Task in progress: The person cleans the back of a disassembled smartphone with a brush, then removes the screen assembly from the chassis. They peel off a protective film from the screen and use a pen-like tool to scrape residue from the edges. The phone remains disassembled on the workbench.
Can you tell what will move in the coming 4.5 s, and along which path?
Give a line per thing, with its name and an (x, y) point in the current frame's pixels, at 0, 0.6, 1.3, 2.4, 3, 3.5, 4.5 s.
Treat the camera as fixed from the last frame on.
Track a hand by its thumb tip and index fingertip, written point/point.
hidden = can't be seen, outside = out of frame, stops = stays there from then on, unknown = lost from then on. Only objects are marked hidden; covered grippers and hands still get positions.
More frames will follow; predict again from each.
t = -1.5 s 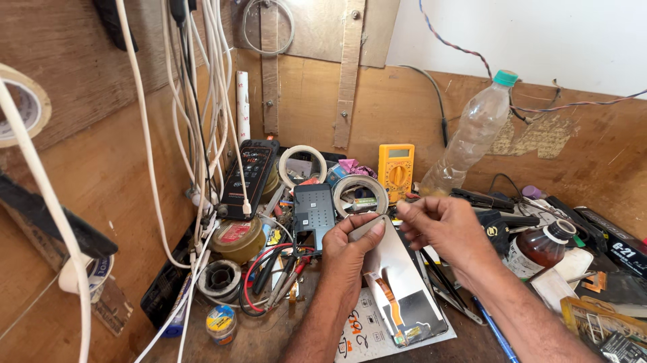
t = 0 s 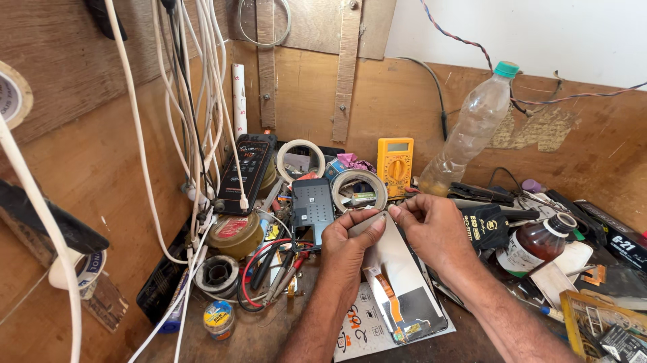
phone screen assembly with orange flex cable: (398, 278) (398, 276) (399, 278) (401, 279) (397, 280) (396, 282) (398, 243)
left hand: (382, 223)/(377, 213) (381, 222)/(378, 212) (386, 225)/(380, 215) (381, 225)/(379, 215) (377, 224)/(377, 215) (375, 226)/(375, 216) (365, 208)/(366, 194)
right hand: (394, 210)/(399, 218) (413, 202)/(413, 198) (401, 221)/(404, 221) (397, 212)/(393, 219) (412, 251)/(408, 250) (409, 251)/(411, 253) (394, 270)/(417, 247)

